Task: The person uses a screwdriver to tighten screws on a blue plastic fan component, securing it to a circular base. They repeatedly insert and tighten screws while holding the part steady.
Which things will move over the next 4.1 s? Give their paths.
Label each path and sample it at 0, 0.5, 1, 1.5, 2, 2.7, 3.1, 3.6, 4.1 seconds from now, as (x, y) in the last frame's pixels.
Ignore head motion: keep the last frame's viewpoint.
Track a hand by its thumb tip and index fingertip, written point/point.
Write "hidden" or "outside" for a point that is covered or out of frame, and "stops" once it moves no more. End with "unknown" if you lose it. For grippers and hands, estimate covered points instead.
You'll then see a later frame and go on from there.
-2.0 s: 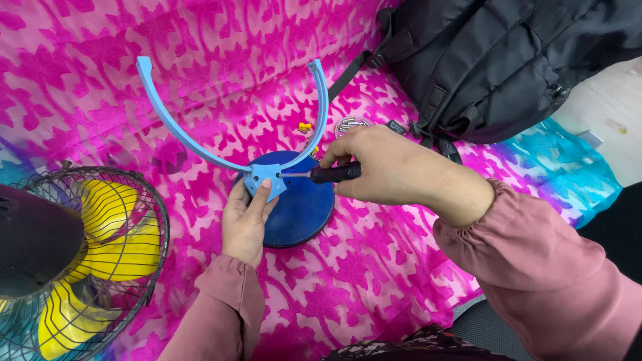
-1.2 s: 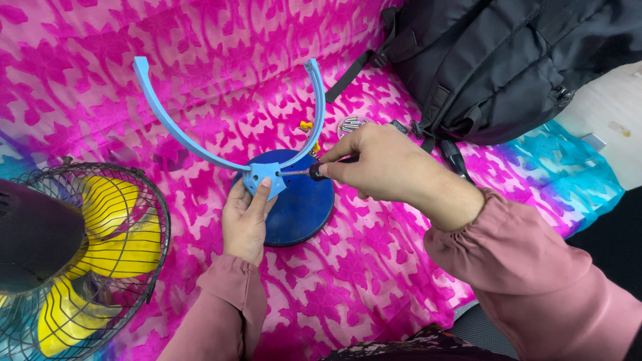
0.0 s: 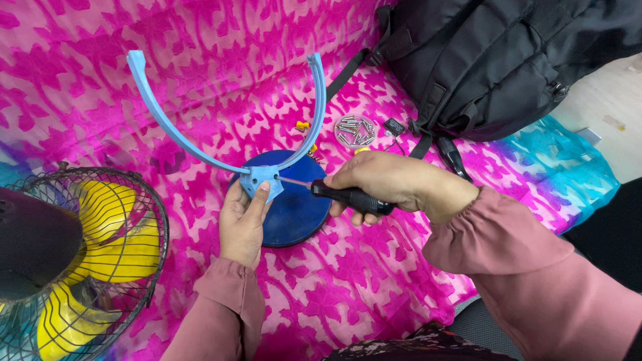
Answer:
light blue U-shaped plastic fan bracket: (262, 178) (242, 174) (262, 151) (255, 159) (260, 159) (270, 163) (268, 163) (269, 167) (263, 171)
black-handled screwdriver: (331, 192) (317, 189) (314, 183) hidden hidden hidden hidden (336, 168) (341, 173)
left hand: (264, 185)/(261, 171) (257, 180)/(231, 156) (273, 173)/(254, 127) (255, 185)/(248, 142) (254, 159)/(264, 152) (264, 166)/(277, 154) (261, 167)/(273, 156) (266, 173)/(274, 164) (271, 178)/(266, 169)
right hand: (325, 178)/(332, 210) (328, 201)/(314, 181) (288, 205)/(293, 178) (271, 166)/(269, 162) (283, 177)/(306, 182) (290, 194)/(303, 165) (295, 186)/(310, 166) (302, 189)/(319, 167) (316, 188)/(320, 158)

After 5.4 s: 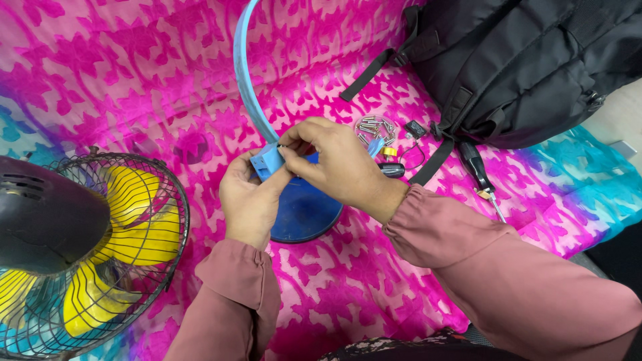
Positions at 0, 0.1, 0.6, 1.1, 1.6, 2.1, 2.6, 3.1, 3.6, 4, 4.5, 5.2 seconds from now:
light blue U-shaped plastic fan bracket: (269, 158) (270, 159) (273, 159) (277, 153) (275, 156) (293, 143) (282, 169) (279, 176) (276, 177) (272, 179) stops
left hand: (290, 160)/(274, 151) (291, 161)/(275, 151) (293, 164)/(278, 149) (293, 160)/(283, 144) (281, 158)/(279, 155) (296, 147)/(301, 143) (290, 172)/(279, 160) (287, 181)/(275, 170) (288, 183)/(276, 171) (282, 183)/(275, 172) stops
right hand: (284, 154)/(287, 143) (285, 155)/(289, 143) (289, 159)/(290, 143) (302, 156)/(302, 144) (324, 162)/(323, 164) (307, 183)/(286, 190) (295, 223)/(285, 217) (290, 203)/(287, 207) (295, 172)/(295, 161) (284, 181)/(284, 171) (275, 178)/(274, 167) (273, 178)/(273, 161)

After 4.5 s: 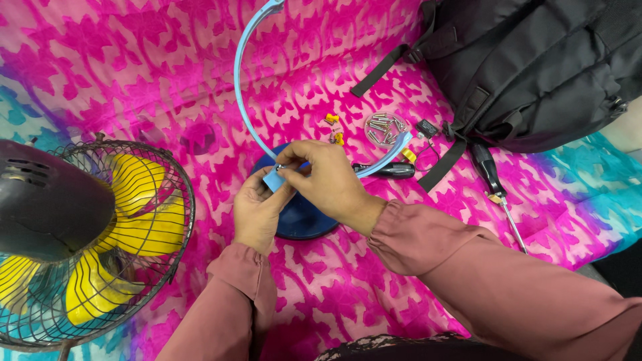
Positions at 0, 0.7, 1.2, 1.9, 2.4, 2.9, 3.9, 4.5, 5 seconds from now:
light blue U-shaped plastic fan bracket: (276, 176) (276, 177) (276, 177) (276, 177) (280, 173) (281, 174) (293, 173) stops
left hand: (288, 180)/(280, 167) (289, 179)/(279, 166) (288, 178)/(281, 166) (290, 181)/(280, 167) (293, 185)/(280, 168) (293, 180)/(282, 167) (301, 180)/(292, 167) stops
right hand: (281, 172)/(281, 161) (280, 173)/(280, 155) (279, 173)/(282, 163) (283, 179)/(287, 168) (290, 182)/(299, 179) (293, 171)/(302, 168) (401, 130)/(401, 130) (392, 135)/(396, 133) (386, 112)/(393, 110)

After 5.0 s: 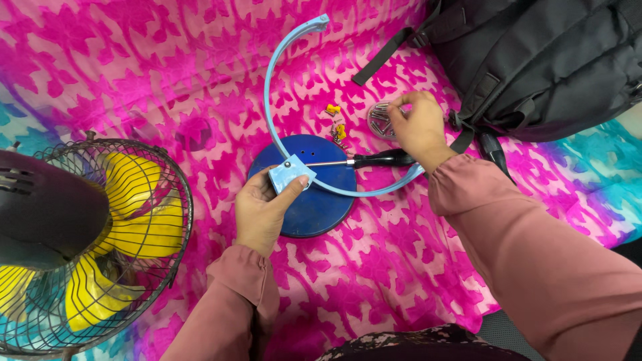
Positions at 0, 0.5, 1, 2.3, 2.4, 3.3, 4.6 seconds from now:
right hand: (389, 104)/(396, 102) (292, 169)/(294, 160) (289, 174)/(291, 165) (295, 175)/(286, 159) (295, 175)/(286, 160) (290, 185)/(291, 164) (289, 183)/(295, 161)

